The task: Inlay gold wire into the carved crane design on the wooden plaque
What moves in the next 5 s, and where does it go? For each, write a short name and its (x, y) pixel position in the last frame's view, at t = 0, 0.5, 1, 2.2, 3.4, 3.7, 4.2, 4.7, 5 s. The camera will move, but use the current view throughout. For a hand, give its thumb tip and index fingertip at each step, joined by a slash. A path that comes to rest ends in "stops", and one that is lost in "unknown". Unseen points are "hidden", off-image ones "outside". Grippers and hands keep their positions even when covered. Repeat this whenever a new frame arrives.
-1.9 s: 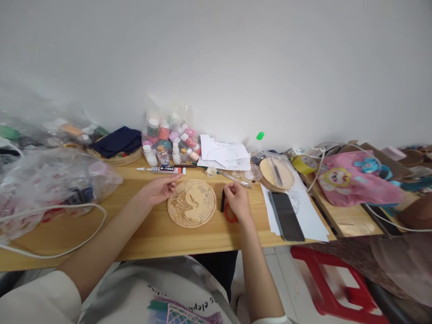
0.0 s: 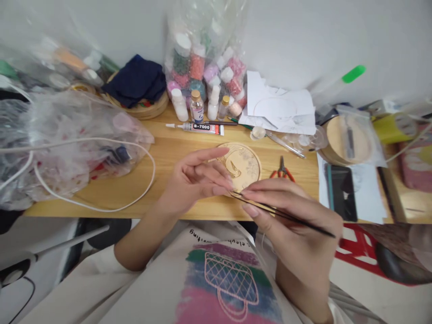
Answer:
black tweezers: (283, 214) (287, 218) (284, 216) (242, 173) (234, 180) (233, 180) (232, 181) (232, 181) (235, 178)
round wooden plaque with crane design: (237, 168) (237, 168) (237, 168) (231, 182) (230, 191) stops
left hand: (228, 190)/(228, 151) (232, 193)/(232, 152) (232, 193)/(234, 154) (208, 210)/(209, 196) (215, 204)/(210, 181) (213, 202)/(208, 183) (210, 198)/(207, 183) stops
right hand: (245, 206)/(246, 194) (246, 207)/(247, 197) (246, 205)/(244, 197) (227, 179)/(221, 177) (219, 181)/(215, 180) (219, 182)/(216, 182) (218, 184)/(215, 183) (218, 184)/(215, 183) (220, 181)/(217, 180)

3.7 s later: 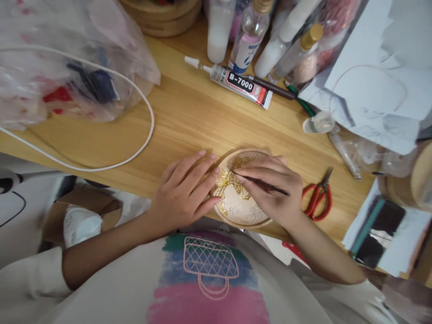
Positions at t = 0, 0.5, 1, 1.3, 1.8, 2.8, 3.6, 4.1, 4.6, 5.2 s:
black tweezers: (260, 183) (257, 183) (257, 183) (264, 181) (258, 183) (256, 182) (257, 182) (277, 175) (279, 173) (280, 173)
left hand: (219, 198)/(220, 172) (217, 191)/(219, 170) (218, 192)/(219, 171) (216, 191)/(218, 171) (216, 191)/(218, 171) (216, 192)/(219, 171) (216, 192)/(219, 171) (226, 211)/(225, 169) (224, 207)/(224, 168) (225, 206)/(224, 166)
right hand: (237, 178)/(234, 176) (235, 179)/(232, 176) (235, 178)/(232, 176) (239, 176)/(237, 174) (234, 178)/(232, 175) (234, 177)/(230, 175) (235, 177)/(231, 175) (250, 170)/(247, 167) (253, 167)/(250, 165) (254, 166)/(250, 164)

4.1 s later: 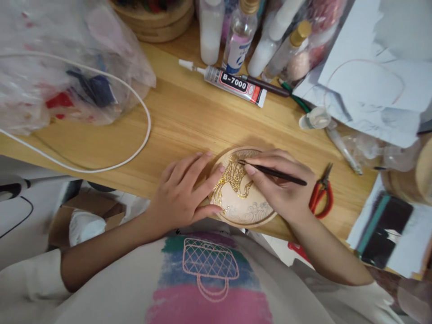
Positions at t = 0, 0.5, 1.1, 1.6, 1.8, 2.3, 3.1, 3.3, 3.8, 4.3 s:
black tweezers: (273, 172) (288, 173) (291, 173) (270, 182) (262, 183) (256, 181) stops
left hand: (224, 210)/(222, 168) (223, 206)/(221, 167) (223, 205)/(221, 165) (222, 203)/(218, 166) (221, 201)/(219, 166) stops
right hand: (246, 167)/(243, 164) (249, 164)/(246, 163) (250, 164)/(246, 162) (237, 177)/(235, 174) (232, 177)/(230, 175) stops

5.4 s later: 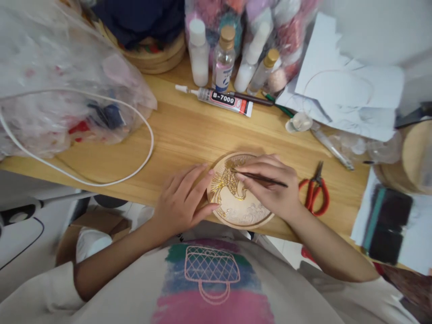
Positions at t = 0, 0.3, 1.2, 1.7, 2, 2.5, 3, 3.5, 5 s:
black tweezers: (262, 178) (284, 158) (305, 164) (296, 173) stops
red-handled scissors: (315, 191) (315, 191) (315, 191) (315, 191) (315, 191) (315, 191) (315, 191) (315, 191) (391, 210)
long strand of gold wire: hidden hidden hidden hidden hidden (232, 202) (212, 205) (226, 185) hidden
left hand: (219, 204)/(212, 173) (222, 211)/(218, 177) (220, 164)/(209, 168) (253, 139)/(238, 146) (248, 138)/(241, 145) (238, 177)/(255, 178) (208, 209)/(210, 210) (223, 186)/(218, 186) (215, 166)/(217, 168)
right hand: (238, 175)/(236, 172) (257, 152)/(256, 150) (301, 156)/(284, 151) (306, 158)/(293, 157) (291, 112)/(296, 112) (263, 186)/(258, 183) (214, 209)/(216, 210) (232, 188)/(229, 187) (353, 216)/(387, 215)

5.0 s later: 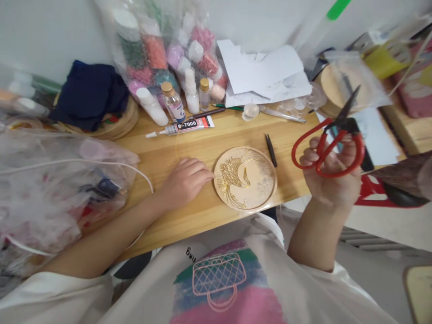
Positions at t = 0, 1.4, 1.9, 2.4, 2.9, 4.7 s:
red-handled scissors: (332, 140) (285, 160) (285, 163) (284, 164) (285, 164) hidden
left hand: (210, 178)/(213, 178) (211, 185)/(215, 188) (211, 187)/(218, 189) (211, 187)/(217, 188) (212, 188)/(217, 189) (216, 188)/(212, 193)
right hand: (318, 156)/(335, 143) (298, 162)/(285, 158) stops

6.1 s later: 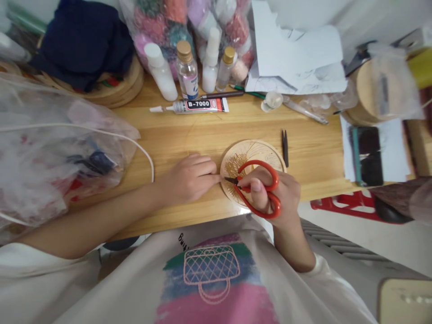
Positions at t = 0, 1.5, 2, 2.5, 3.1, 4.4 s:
red-handled scissors: (255, 186) (369, 71) (358, 77) (334, 119) (309, 163) (297, 169)
left hand: (222, 179)/(218, 182) (363, 51)/(340, 58) (362, 60)/(336, 72) (353, 63)/(333, 68) (233, 168)/(224, 171) (222, 137)/(219, 147)
right hand: (252, 179)/(244, 190) (396, 31)/(362, 42) (372, 45)/(344, 55) unknown

